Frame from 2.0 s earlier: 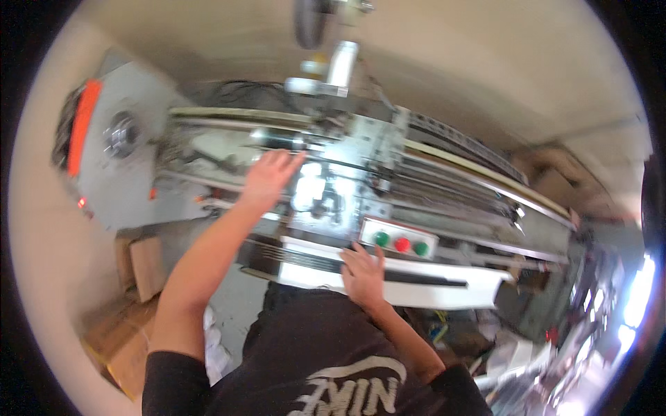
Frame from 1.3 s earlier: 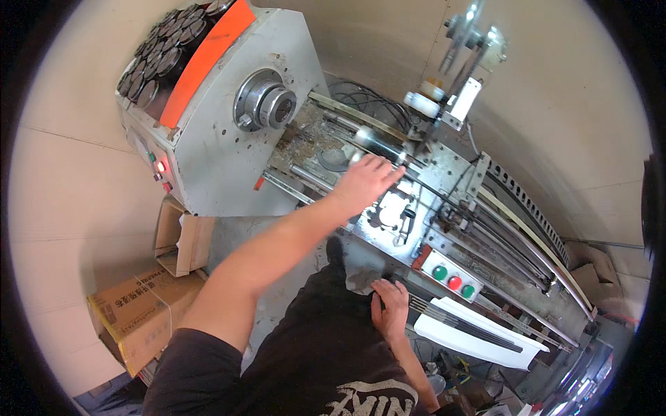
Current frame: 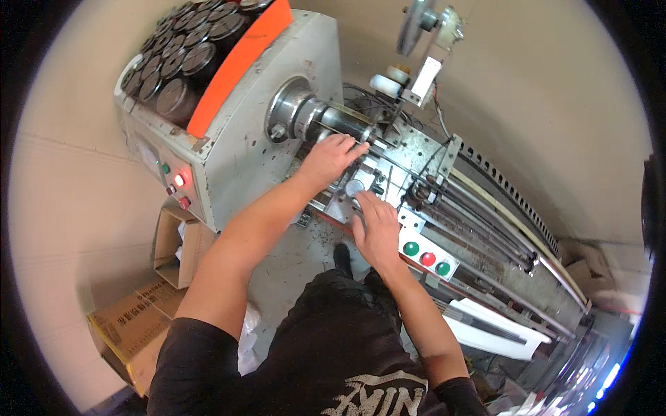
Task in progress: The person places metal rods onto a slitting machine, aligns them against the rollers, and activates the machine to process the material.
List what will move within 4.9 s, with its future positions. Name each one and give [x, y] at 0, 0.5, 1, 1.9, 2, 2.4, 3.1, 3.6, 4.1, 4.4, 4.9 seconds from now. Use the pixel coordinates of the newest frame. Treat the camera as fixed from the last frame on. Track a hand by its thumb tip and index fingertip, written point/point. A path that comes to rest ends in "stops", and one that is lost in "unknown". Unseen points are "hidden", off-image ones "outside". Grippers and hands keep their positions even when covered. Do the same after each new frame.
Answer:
long thin dark rod: [427, 183] [414, 173] [421, 178] hidden hidden hidden hidden hidden hidden hidden hidden
left hand: [346, 158]/[368, 145] [356, 160]/[375, 147] [347, 157]/[367, 139] [363, 231]/[360, 224] stops
right hand: [360, 218]/[360, 200] [351, 196]/[347, 190] [355, 240]/[354, 221] [369, 240]/[369, 242] [369, 239]/[367, 241] [365, 236]/[369, 240] [371, 236]/[366, 237] [365, 237]/[372, 239] [364, 237]/[373, 242] [364, 237]/[372, 241] [373, 239]/[371, 235]

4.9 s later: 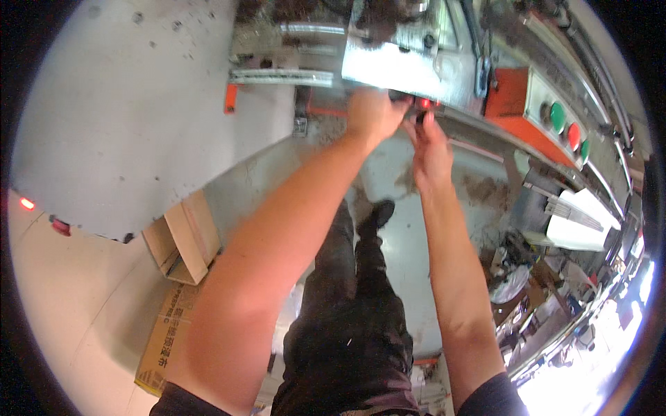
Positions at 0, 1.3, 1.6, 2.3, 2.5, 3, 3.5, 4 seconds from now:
left hand: [410, 100]/[388, 94] outside outside outside outside unknown
right hand: [428, 115]/[417, 111] [512, 227]/[547, 201] [515, 142]/[554, 107] [583, 93]/[598, 78] [585, 93]/[597, 78] unknown

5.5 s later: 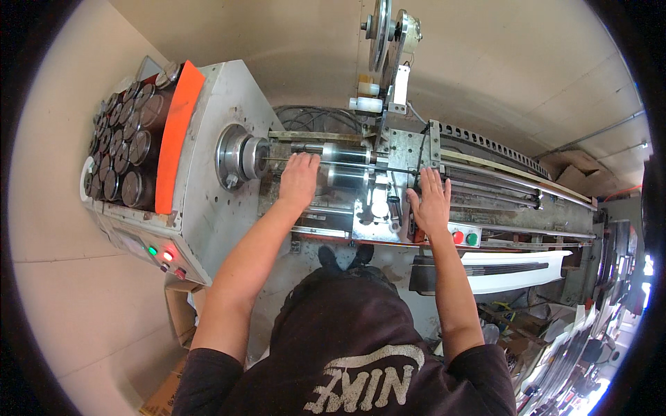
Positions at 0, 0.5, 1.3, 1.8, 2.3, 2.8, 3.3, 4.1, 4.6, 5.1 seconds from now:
long thin dark rod: [385, 168] [366, 166] [358, 165] [354, 165] [343, 164] [338, 163] [335, 163] [328, 161] [321, 162] [322, 161]
left hand: [310, 182]/[315, 157] [297, 178]/[300, 158] [312, 179]/[314, 162] [319, 174]/[322, 163] [294, 174]/[296, 159] [287, 172]/[288, 160] [310, 174]/[312, 162] [304, 172]/[308, 161] [287, 169]/[285, 162] [319, 170]/[317, 163]
right hand: [411, 191]/[425, 169] [382, 185]/[398, 165] unknown

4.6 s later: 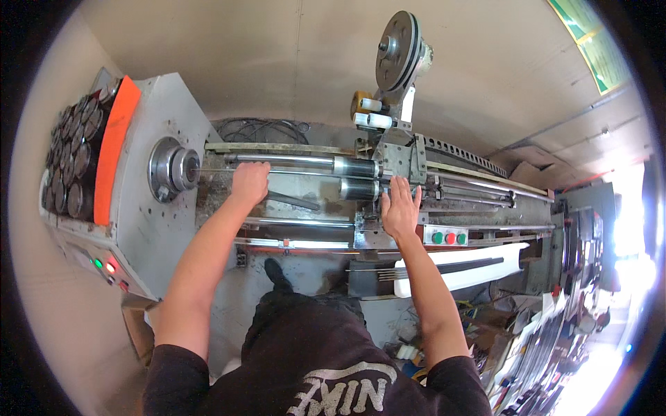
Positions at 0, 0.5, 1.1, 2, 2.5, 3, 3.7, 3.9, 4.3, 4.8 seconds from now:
long thin dark rod: [304, 174] [305, 173] [298, 177] [289, 179] [284, 181] [274, 185] stops
left hand: [266, 181]/[264, 174] [302, 183]/[300, 174] [298, 186]/[298, 179] [298, 190]/[295, 183] [310, 192]/[310, 183] [275, 191]/[276, 183] [290, 192]/[293, 183] [300, 192]/[303, 183] [324, 194]/[327, 185] [330, 195]/[333, 184]
right hand: [385, 196]/[394, 178] [376, 198]/[386, 178] [378, 202]/[388, 180] [380, 202]/[390, 182] [383, 203]/[393, 183] [387, 168]/[388, 163] [357, 158]/[362, 164] [357, 159]/[363, 164] [359, 160]/[365, 164] [382, 152]/[376, 157]

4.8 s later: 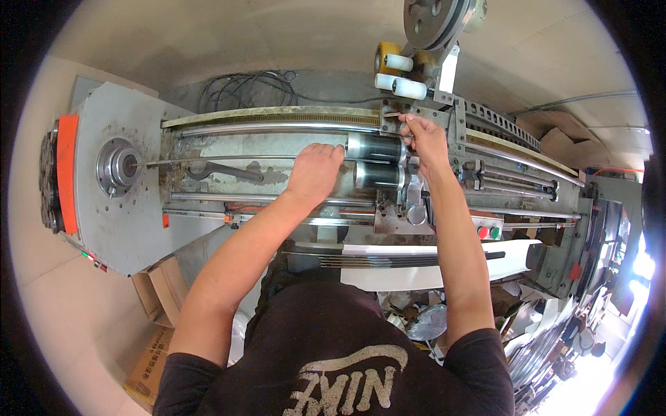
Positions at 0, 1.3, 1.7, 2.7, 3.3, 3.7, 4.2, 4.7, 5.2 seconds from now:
long thin dark rod: [255, 157] [273, 150] [263, 154] [265, 154] [262, 146] [272, 141] [275, 140] [277, 148] [275, 151]
small whitish tape roll: hidden hidden hidden [418, 237] [404, 246] [402, 249] [399, 246] [384, 219] [398, 168]
left hand: [332, 166]/[337, 153] [328, 163]/[330, 138] [325, 154]/[320, 152] [323, 157]/[316, 151] [361, 157]/[347, 102] [367, 153]/[354, 103] [367, 146]/[348, 110] [370, 146]/[357, 150] [374, 151]/[360, 155]
right hand: [407, 114]/[399, 119] [422, 233]/[424, 222] [421, 228]/[416, 211] [411, 238]/[418, 231] [398, 254]/[409, 246] [395, 256]/[407, 248] [393, 254]/[403, 245] [385, 226]/[393, 212] [385, 168]/[390, 155]

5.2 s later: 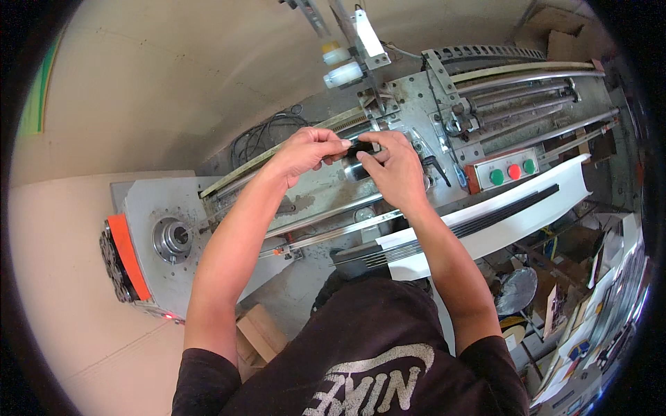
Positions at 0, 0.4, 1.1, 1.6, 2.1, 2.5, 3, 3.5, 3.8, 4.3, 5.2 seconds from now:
small whitish tape roll: [377, 149] [380, 149] [385, 156] [383, 151] [368, 117] [365, 111] [376, 154] [376, 165] [381, 166] [365, 157] [359, 152]
left hand: [348, 144]/[339, 154] [354, 143]/[346, 154] [356, 144]/[348, 154] [357, 146]/[349, 156] [356, 144]/[347, 155] [355, 146]/[351, 156] [356, 147]/[354, 153] [355, 142]/[356, 148] [353, 142]/[356, 148] [354, 140]/[348, 147] [353, 141]/[351, 142]
right hand: [363, 155]/[364, 141] [364, 150]/[366, 143] [369, 158]/[372, 149] [365, 149]/[366, 146] [361, 135]/[362, 129] [363, 134]/[360, 128] [365, 152]/[365, 149] [372, 175]/[372, 170] [375, 173]/[375, 165] [360, 167]/[374, 161] [354, 160]/[364, 154]

